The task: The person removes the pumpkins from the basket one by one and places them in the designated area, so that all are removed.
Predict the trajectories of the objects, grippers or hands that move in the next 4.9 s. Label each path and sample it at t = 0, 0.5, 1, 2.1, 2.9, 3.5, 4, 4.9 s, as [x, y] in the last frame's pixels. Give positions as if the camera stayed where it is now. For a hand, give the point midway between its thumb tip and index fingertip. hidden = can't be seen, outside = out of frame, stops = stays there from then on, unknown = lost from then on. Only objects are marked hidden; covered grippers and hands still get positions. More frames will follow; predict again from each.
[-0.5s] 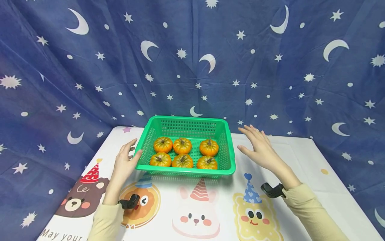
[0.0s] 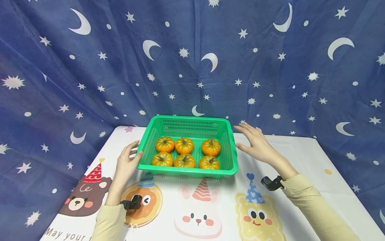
right hand: [235, 136] [227, 135] [218, 133] [211, 139] [206, 145] [208, 149] [209, 149] [209, 146]

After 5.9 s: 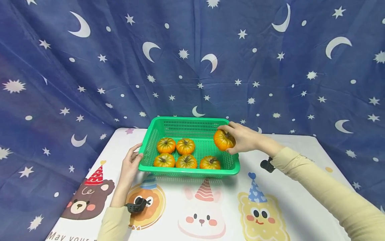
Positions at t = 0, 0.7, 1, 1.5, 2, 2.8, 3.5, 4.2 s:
small orange pumpkin: [224, 140] [243, 139] [247, 140] [249, 143] [248, 146] [247, 150] stops
right hand: [222, 141] [239, 140] [244, 141] [246, 143] [245, 146] [245, 150] [245, 148] [247, 147]

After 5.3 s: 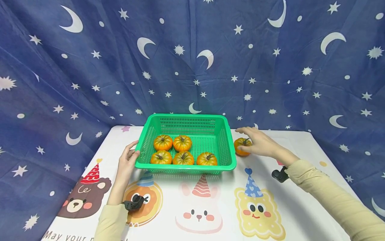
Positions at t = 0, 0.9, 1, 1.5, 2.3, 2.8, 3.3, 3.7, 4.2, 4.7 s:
right hand: [237, 139] [220, 146] [218, 147] [209, 154] [206, 158] [205, 160] [204, 160] [203, 159] [202, 157] [205, 154]

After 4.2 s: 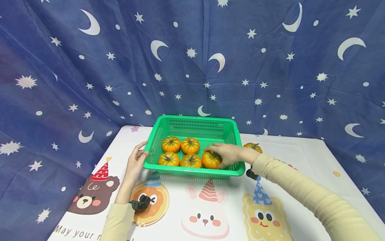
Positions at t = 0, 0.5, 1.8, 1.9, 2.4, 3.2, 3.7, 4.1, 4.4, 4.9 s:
small orange pumpkin: [212, 159] [214, 157] [235, 145] [239, 145] [249, 147] [263, 151] [271, 153] stops
right hand: [210, 160] [213, 157] [232, 147] [236, 146] [245, 148] [261, 151] [268, 152] stops

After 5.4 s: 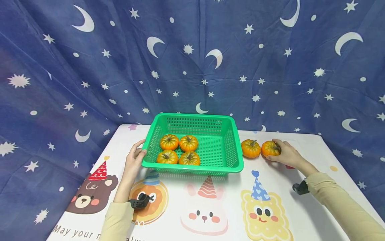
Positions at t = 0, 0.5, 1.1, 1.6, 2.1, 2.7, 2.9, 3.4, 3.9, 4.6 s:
right hand: [268, 149] [269, 149] [268, 149] [271, 146] [270, 139] [256, 132] [251, 131] [238, 128] [224, 129] [208, 127]

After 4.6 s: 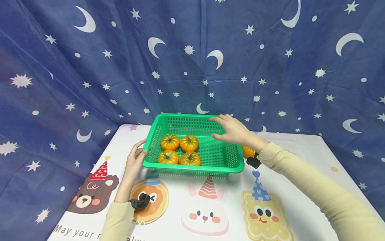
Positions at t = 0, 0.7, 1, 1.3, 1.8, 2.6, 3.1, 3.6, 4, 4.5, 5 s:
small orange pumpkin: [189, 143] [189, 143] [189, 143] [189, 143] [189, 143] [189, 143] [189, 143] [189, 142] [190, 142] [196, 138] [205, 131]
right hand: [209, 127] [196, 129] [193, 131] [191, 133] [189, 138] [186, 142] [187, 141] [188, 142] [189, 141] [194, 138] [203, 131]

